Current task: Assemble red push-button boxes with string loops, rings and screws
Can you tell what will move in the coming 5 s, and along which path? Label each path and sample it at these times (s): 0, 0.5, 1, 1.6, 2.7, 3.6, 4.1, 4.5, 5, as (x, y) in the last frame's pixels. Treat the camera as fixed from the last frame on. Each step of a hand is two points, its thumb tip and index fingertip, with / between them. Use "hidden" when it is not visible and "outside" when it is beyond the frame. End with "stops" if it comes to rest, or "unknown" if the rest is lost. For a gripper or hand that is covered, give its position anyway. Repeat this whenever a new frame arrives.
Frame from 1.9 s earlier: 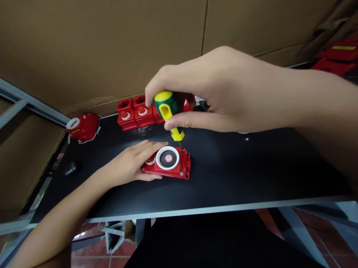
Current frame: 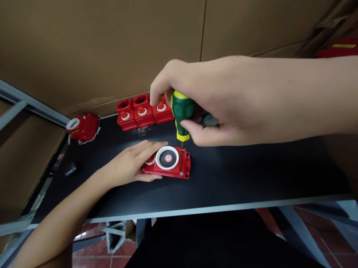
green and yellow screwdriver: (183, 118) (182, 114) (181, 117) (180, 118) (181, 109) (188, 94) (190, 77) (186, 76) (196, 69)
small silver screw: (182, 150) (183, 150) (182, 150) (182, 149) (183, 148) (182, 148) (175, 147) (170, 149) (169, 150)
left hand: (162, 178)/(168, 145) (162, 177)/(167, 145) (162, 177)/(168, 144) (162, 177)/(169, 144) (161, 178)/(167, 145) (161, 177)/(167, 144) (163, 173)/(177, 156) (161, 172)/(175, 154) (160, 171)/(175, 154)
right hand: (188, 126)/(160, 113) (162, 120)/(172, 96) (185, 119)/(171, 112) (171, 121)/(169, 106) (188, 109)/(172, 103) (180, 93)/(156, 97) (191, 81)/(156, 68) (191, 79)/(156, 61) (162, 103)/(156, 109)

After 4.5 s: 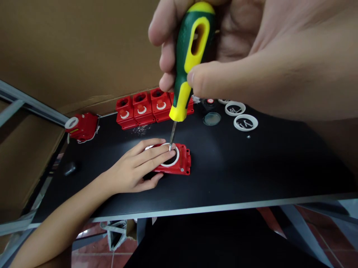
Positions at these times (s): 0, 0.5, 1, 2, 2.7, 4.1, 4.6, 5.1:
green and yellow screwdriver: (187, 71) (197, 63) (181, 140) (283, 116) (279, 120) hidden hidden (306, 79)
small silver screw: (170, 147) (169, 149) (168, 150) (257, 133) (249, 137) stops
left hand: (161, 171)/(175, 153) (160, 170)/(175, 153) (160, 168)/(176, 153) (159, 165)/(172, 142) (159, 165)/(169, 140) unknown
right hand: (192, 74)/(155, 54) (162, 100)/(155, 106) (168, 145)/(175, 151) (260, 131)/(259, 135) (257, 128)/(259, 135) unknown

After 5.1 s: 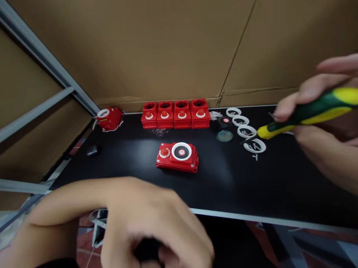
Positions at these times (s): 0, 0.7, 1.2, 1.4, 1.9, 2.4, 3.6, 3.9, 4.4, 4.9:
green and yellow screwdriver: (305, 114) (267, 133) (258, 132) (262, 134) (266, 131) (256, 136) (263, 133) (262, 135) (257, 140) (258, 142)
red push-button box with white ring and black disc: (177, 157) (194, 160) (194, 158) (194, 159) (194, 158) (194, 158) (194, 160) (195, 161) (196, 164) (196, 164)
left hand: (162, 266)/outside (182, 171)/(187, 150) (184, 171)/(189, 150) (184, 172)/(189, 150) (184, 171)/(184, 151) (185, 172)/(183, 153) (184, 174)/(184, 153) (183, 175)/(185, 154) (185, 179)/(186, 157) (185, 179)/(186, 157)
right hand: (281, 121)/(306, 51) (256, 142)/(300, 107) (242, 144)/(265, 119) (245, 147)/(276, 115) (246, 146)/(284, 109) (248, 150)/(244, 125) (234, 150)/(245, 142) (231, 156)/(245, 141) (242, 159)/(240, 141) (233, 172)/(245, 147)

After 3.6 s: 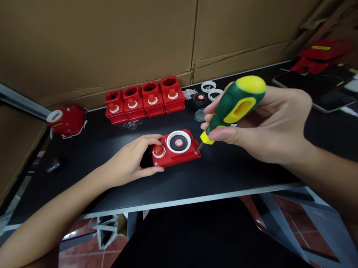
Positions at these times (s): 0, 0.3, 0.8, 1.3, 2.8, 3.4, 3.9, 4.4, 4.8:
green and yellow screwdriver: (230, 110) (229, 113) (223, 121) (228, 121) (230, 117) (220, 121) (235, 134) (230, 126) (224, 125)
right hand: (201, 139)/(214, 124) (201, 145)/(212, 124) (211, 147)/(204, 126) (206, 163)/(213, 131) (199, 162)/(211, 129) (202, 155)/(207, 131) (202, 174)/(211, 144) (200, 169)/(217, 138) (203, 157)/(212, 136)

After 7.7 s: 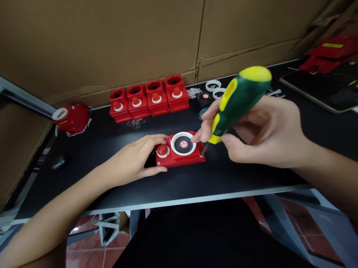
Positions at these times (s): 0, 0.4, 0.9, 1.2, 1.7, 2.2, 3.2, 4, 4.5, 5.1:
green and yellow screwdriver: (230, 109) (260, 113) (258, 116) (253, 113) (229, 121) (261, 111) (224, 161) (208, 158) (242, 138) (251, 105)
right hand: (210, 145)/(209, 128) (200, 146)/(209, 142) (201, 158)/(209, 134) (200, 156)/(203, 133) (208, 163)/(218, 130) (203, 143)/(206, 133) (201, 154)/(204, 152) (200, 147)/(197, 148) (203, 132)/(204, 132) (205, 134)/(216, 124)

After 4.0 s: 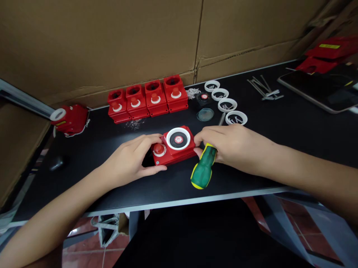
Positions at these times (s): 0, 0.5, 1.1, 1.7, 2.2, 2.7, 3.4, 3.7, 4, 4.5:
green and yellow screwdriver: (207, 159) (241, 139) (250, 106) (249, 109) (238, 99) (236, 96) (214, 128) (205, 146) (203, 148) (209, 141)
right hand: (199, 148)/(196, 149) (202, 132)/(203, 133) (204, 135)/(215, 125) (198, 146)/(212, 122) (198, 137)/(206, 122) (203, 135)/(209, 118) (200, 141)/(201, 138) (201, 146)/(200, 151) (205, 150)/(201, 149) (207, 143)/(200, 139)

